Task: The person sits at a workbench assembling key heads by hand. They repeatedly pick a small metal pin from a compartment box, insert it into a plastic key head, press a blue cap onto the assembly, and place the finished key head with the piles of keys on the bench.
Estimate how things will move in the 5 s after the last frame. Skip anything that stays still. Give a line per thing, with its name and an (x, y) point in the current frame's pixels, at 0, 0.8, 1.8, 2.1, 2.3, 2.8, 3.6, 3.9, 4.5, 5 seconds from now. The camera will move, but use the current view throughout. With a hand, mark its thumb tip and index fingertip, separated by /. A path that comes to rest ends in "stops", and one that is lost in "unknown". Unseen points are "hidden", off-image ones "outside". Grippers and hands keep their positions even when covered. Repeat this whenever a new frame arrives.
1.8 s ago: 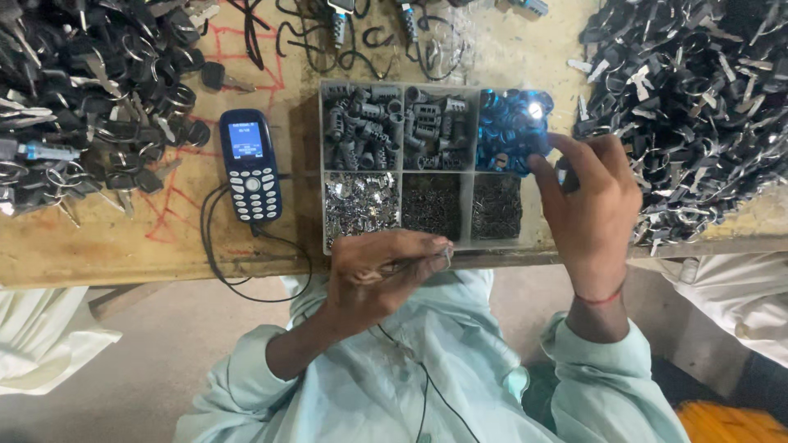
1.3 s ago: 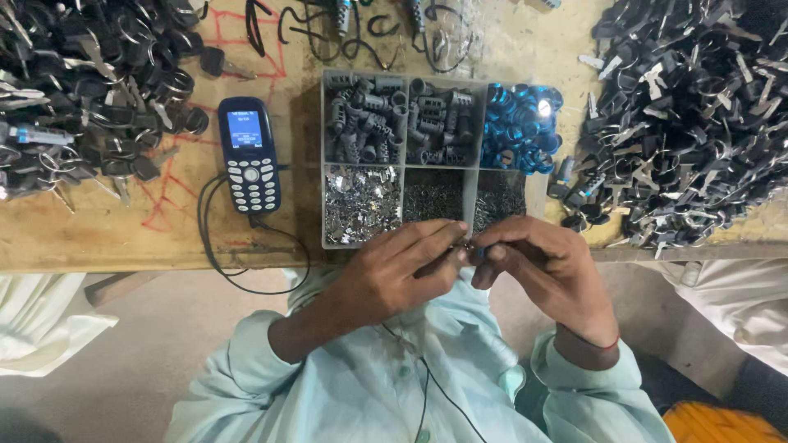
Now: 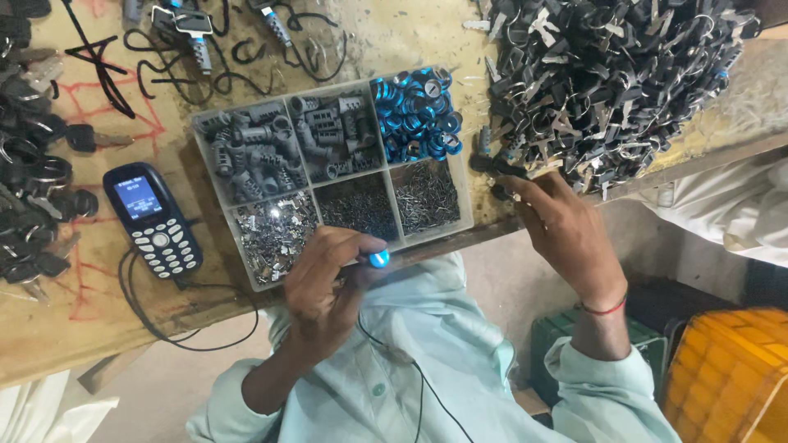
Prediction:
bunch of black-headed keys: (502, 176) (550, 174) (470, 255) (586, 193) (511, 181) (519, 187) stops
grey lock cylinder: (367, 258) (384, 267) hidden hidden hidden hidden hidden hidden hidden hidden
blue cap: (379, 258) (398, 268) hidden hidden hidden hidden hidden hidden hidden hidden
small metal shutter piece: hidden hidden hidden hidden hidden (299, 251) (345, 240) (353, 238) (386, 228) (344, 228)
left hand: (382, 263)/(376, 245) (398, 282)/(397, 257) (417, 303)/(422, 267) (411, 276)/(401, 231) (307, 248)/(299, 237) (298, 251)/(284, 249) (340, 248)/(339, 233) (348, 247)/(348, 230) (375, 238)/(371, 223) (336, 235)/(335, 221)
right hand: (520, 205)/(511, 178) (557, 172)/(575, 174) (455, 291)/(396, 265) (569, 172)/(573, 129) (502, 154)/(497, 137) (380, 229)/(388, 218) (375, 227)/(373, 216) (384, 224)/(378, 210) (398, 222)/(396, 230) (379, 224)/(385, 213)

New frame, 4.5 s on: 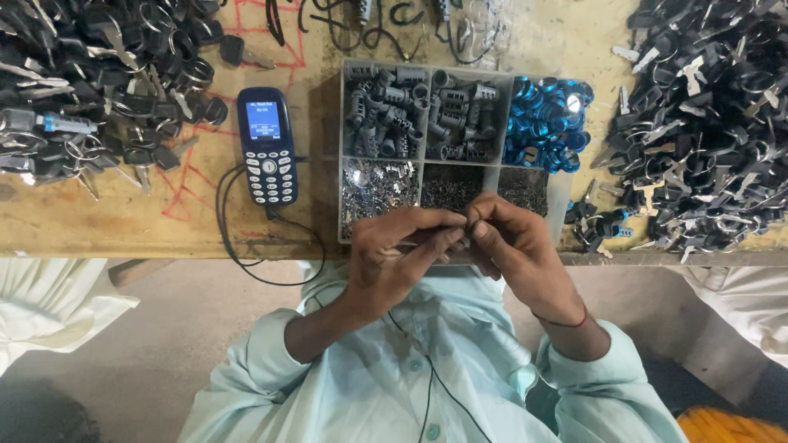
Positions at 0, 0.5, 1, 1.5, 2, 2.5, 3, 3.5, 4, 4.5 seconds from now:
small metal shutter piece: (465, 226) (431, 215) (464, 224) (465, 226) (459, 225) (463, 232) (468, 233) (448, 243) (430, 224) (452, 233)
left hand: (456, 233)/(456, 217) (421, 219)/(424, 205) (451, 231)/(454, 215) (452, 234)/(456, 217) (447, 233)/(450, 216) (448, 239)/(453, 221) (445, 241)/(459, 227) (437, 244)/(440, 232) (423, 225)/(426, 217) (445, 236)/(448, 221)
right hand: (478, 224)/(470, 231) (451, 220)/(460, 212) (477, 227)/(472, 225) (471, 229)/(467, 225) (469, 227)/(474, 219) (476, 227)/(471, 229) (473, 235)/(473, 229) (467, 234)/(469, 213) (500, 221)/(519, 210) (510, 224)/(519, 216)

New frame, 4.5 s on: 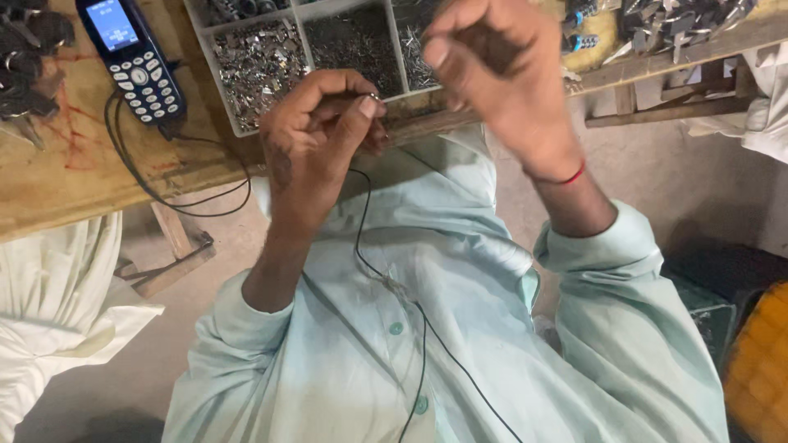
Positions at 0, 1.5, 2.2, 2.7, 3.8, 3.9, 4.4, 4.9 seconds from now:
grey lock cylinder: hidden outside (379, 82) (389, 92) (383, 104) (384, 92) (384, 86) (403, 80)
blue cap: hidden hidden hidden hidden hidden hidden outside (432, 92)
small metal shutter piece: (376, 98) (373, 113) (373, 117) hidden hidden hidden hidden hidden
left hand: (365, 101)/(368, 87) (363, 117)/(370, 110) (361, 121)/(365, 117) (384, 109)/(385, 109) (377, 108)/(374, 89) (375, 106)/(374, 85) (380, 104)/(372, 84) (387, 119)/(394, 89)
right hand: (429, 55)/(437, 43) outside (395, 99)/(370, 60) (424, 97)/(389, 66) outside outside outside (459, 81)/(444, 73)

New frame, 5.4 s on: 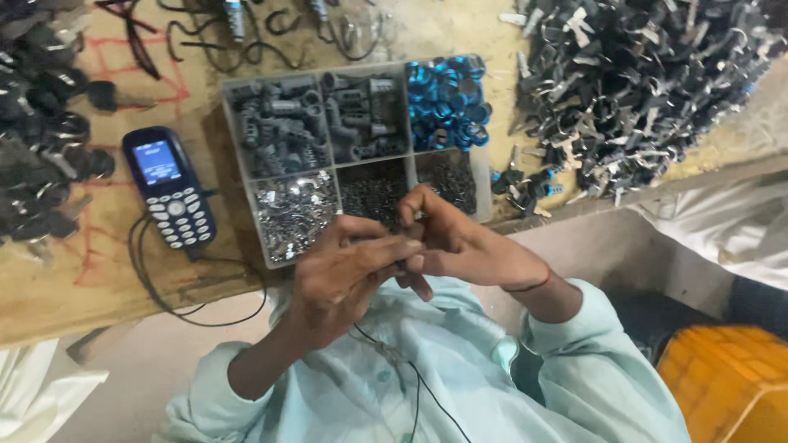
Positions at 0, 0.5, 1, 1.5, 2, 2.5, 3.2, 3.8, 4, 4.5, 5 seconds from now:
bunch of black-headed keys: (524, 188) (513, 190) (495, 251) (477, 234) (470, 235) (486, 254) (529, 172) stops
grey lock cylinder: (403, 234) (393, 249) (431, 259) (420, 260) hidden hidden hidden hidden hidden hidden hidden
blue cap: (406, 263) (406, 253) (443, 259) (432, 262) (437, 267) hidden hidden hidden hidden hidden hidden
small metal shutter piece: hidden hidden hidden hidden hidden hidden hidden hidden hidden (345, 236) (382, 217)
left hand: (395, 267)/(406, 239) (401, 256)/(407, 236) (434, 266)/(442, 243) (423, 271)/(436, 242) (412, 283)/(431, 254) (438, 281)/(427, 221) (306, 239)/(296, 230) (294, 247)/(299, 224) (290, 242)/(293, 227) (330, 243)/(337, 226) (370, 227)/(374, 211)
right hand: (410, 258)/(405, 227) (526, 200)/(528, 189) (478, 248)/(482, 230) (461, 268)/(458, 237) (459, 265)/(440, 222) (482, 259)/(474, 191) (397, 231)/(391, 214) (389, 226)/(388, 212) (381, 226)/(385, 210) (396, 227)/(386, 212) (400, 223)/(399, 209)

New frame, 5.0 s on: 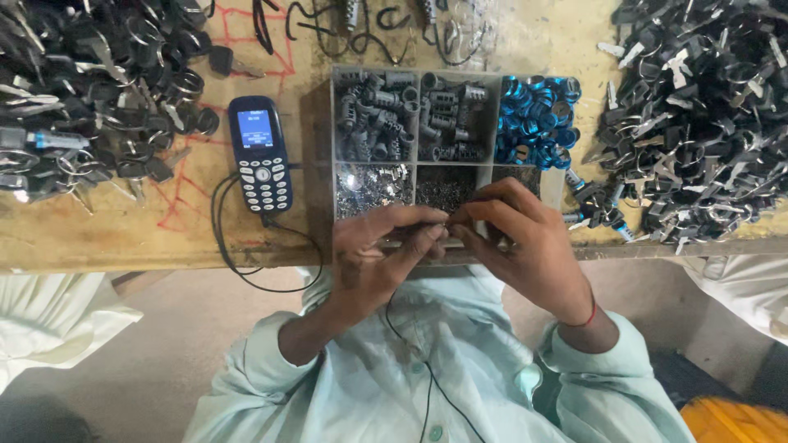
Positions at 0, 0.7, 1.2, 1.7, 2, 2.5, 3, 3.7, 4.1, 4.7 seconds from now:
small metal shutter piece: (446, 223) (432, 221) (456, 228) (456, 235) (451, 242) (456, 246) (458, 246) (466, 255) (463, 246) (446, 244)
left hand: (432, 230)/(439, 216) (421, 226)/(426, 211) (442, 236)/(447, 222) (445, 241)/(447, 226) (446, 249)/(448, 236) (448, 249)/(451, 239) (450, 250)/(450, 238) (457, 261)/(460, 251) (453, 254)/(455, 240) (438, 248)/(443, 241)
right hand: (460, 231)/(462, 218) (443, 220)/(446, 206) (462, 230)/(449, 234) (471, 232)/(473, 216) (466, 233)/(455, 212) (508, 220)/(517, 211) (513, 217)/(519, 205) (477, 265)/(485, 251) (473, 250)/(479, 240) (457, 136)/(462, 115)

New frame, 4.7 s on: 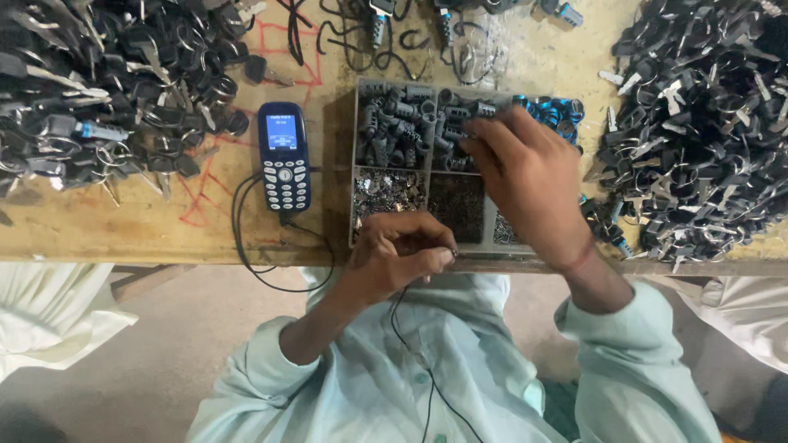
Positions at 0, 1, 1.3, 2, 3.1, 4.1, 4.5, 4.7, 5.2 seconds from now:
bunch of black-headed keys: (601, 221) (601, 221) (601, 221) (601, 221) (601, 221) (601, 221) (595, 243) (589, 241) (567, 296)
grey lock cylinder: (461, 133) (461, 240) (463, 246) (461, 249) (480, 262) (451, 265) (450, 260) (445, 254) (492, 278)
blue cap: hidden hidden hidden hidden (489, 270) (463, 270) (462, 265) (457, 259) (504, 283)
left hand: (446, 256)/(451, 251) (451, 260)/(447, 257) (452, 259)/(445, 257) (452, 261)/(459, 238) (466, 281)/(468, 275) (457, 275)/(463, 256) (456, 271)/(461, 253) (451, 266)/(458, 250) (489, 292)/(506, 266)
right hand: (468, 151)/(474, 132) (493, 244)/(469, 234) (480, 256)/(465, 233) (459, 272)/(467, 239) (499, 274)/(489, 259) (640, 248)/(636, 243) (588, 268)/(589, 257) (592, 278)/(584, 263) (551, 284)/(559, 272)

